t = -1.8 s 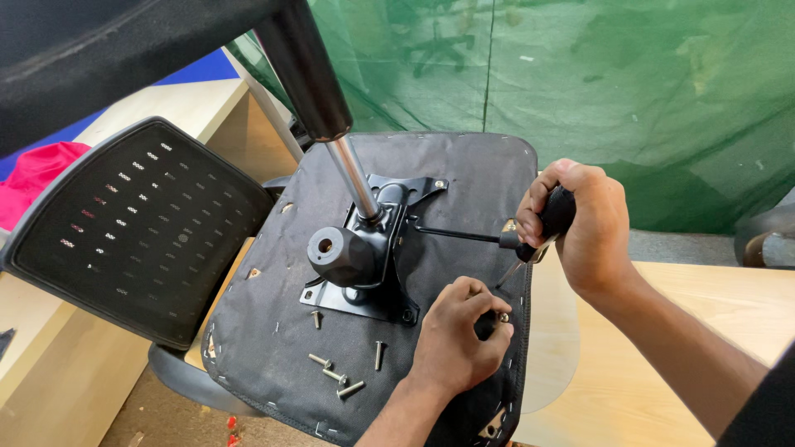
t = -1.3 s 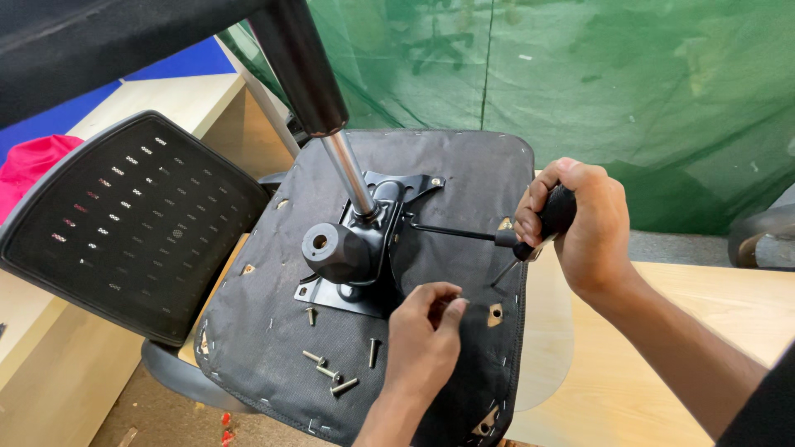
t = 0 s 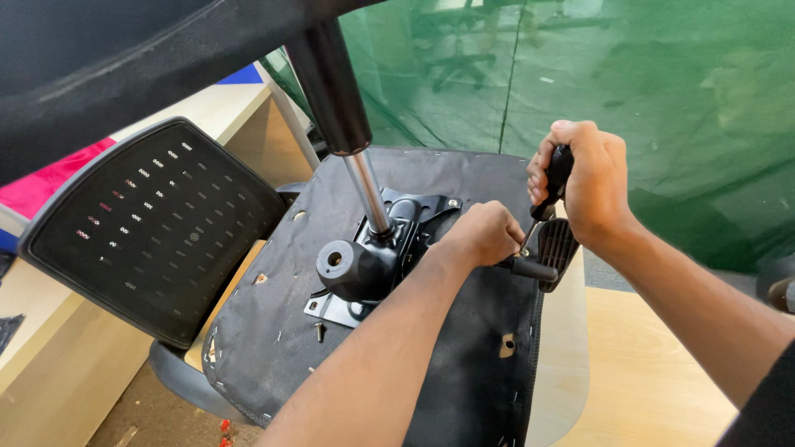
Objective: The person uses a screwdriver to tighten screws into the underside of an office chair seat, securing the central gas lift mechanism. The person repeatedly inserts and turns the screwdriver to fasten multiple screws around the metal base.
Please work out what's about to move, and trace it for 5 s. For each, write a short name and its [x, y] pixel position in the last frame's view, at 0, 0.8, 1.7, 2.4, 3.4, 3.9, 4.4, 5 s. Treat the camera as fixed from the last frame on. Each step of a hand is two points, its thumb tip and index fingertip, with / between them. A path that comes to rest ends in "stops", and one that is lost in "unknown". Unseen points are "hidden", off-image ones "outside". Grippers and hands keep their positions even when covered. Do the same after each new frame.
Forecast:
black-handled screwdriver: [550, 190] [539, 193] [537, 192] [529, 195] [531, 186] [526, 185] [528, 185] [521, 187]
right hand: [563, 127]/[550, 159] [543, 118]/[534, 158] [555, 107]/[540, 144] [526, 127]/[538, 148] [542, 115]/[542, 134] [542, 120]/[531, 137] [554, 113]/[528, 138] [535, 127]/[520, 142]

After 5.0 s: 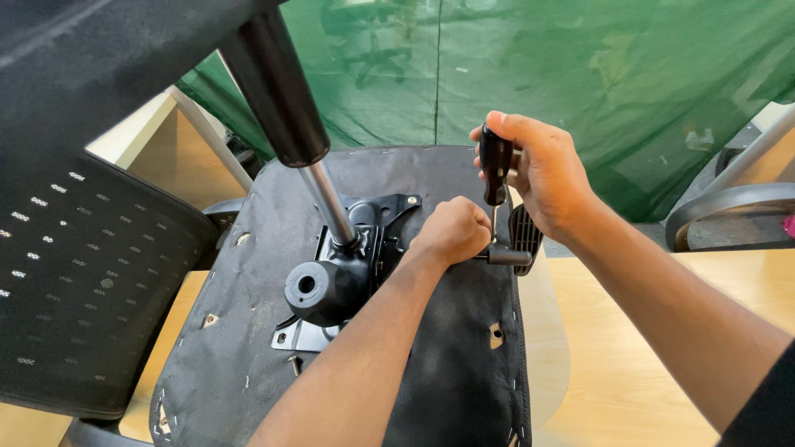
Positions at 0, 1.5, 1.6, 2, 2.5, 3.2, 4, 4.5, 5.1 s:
black-handled screwdriver: [494, 181] [513, 178] [509, 182] [516, 179] [514, 184] [517, 174] [511, 189] [519, 185] [506, 183]
right hand: [503, 118]/[487, 135] [521, 107]/[499, 140] [516, 109]/[494, 142] [532, 103]/[501, 141] [532, 126]/[509, 142] [540, 105]/[509, 127] [527, 137]/[502, 150] [545, 124]/[508, 156] [520, 126]/[501, 145]

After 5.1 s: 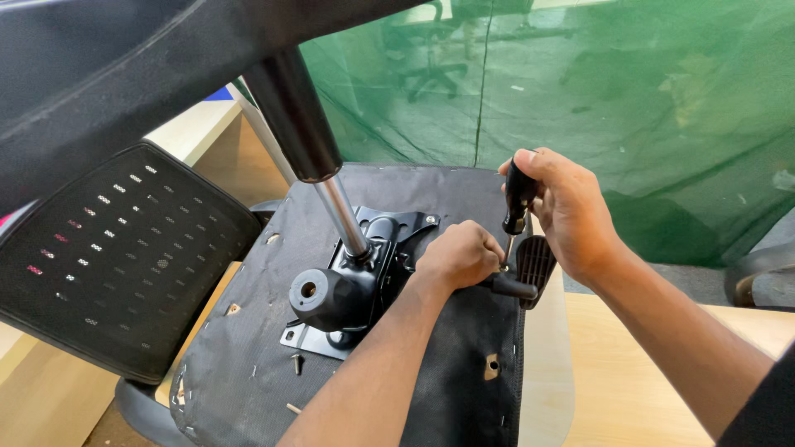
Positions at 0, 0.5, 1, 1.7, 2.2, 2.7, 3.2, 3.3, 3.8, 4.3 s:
black-handled screwdriver: [515, 210] [518, 207] [525, 204] [522, 211] [533, 204] [520, 206] [523, 208] [527, 207] stops
right hand: [533, 155]/[515, 171] [543, 153]/[523, 164] [550, 140]/[520, 157] [543, 156]/[518, 168] [566, 143]/[537, 160] [535, 144]/[526, 162] [551, 151]/[528, 161] [554, 149]/[526, 164] [543, 147]/[535, 155] [561, 150]/[543, 154]

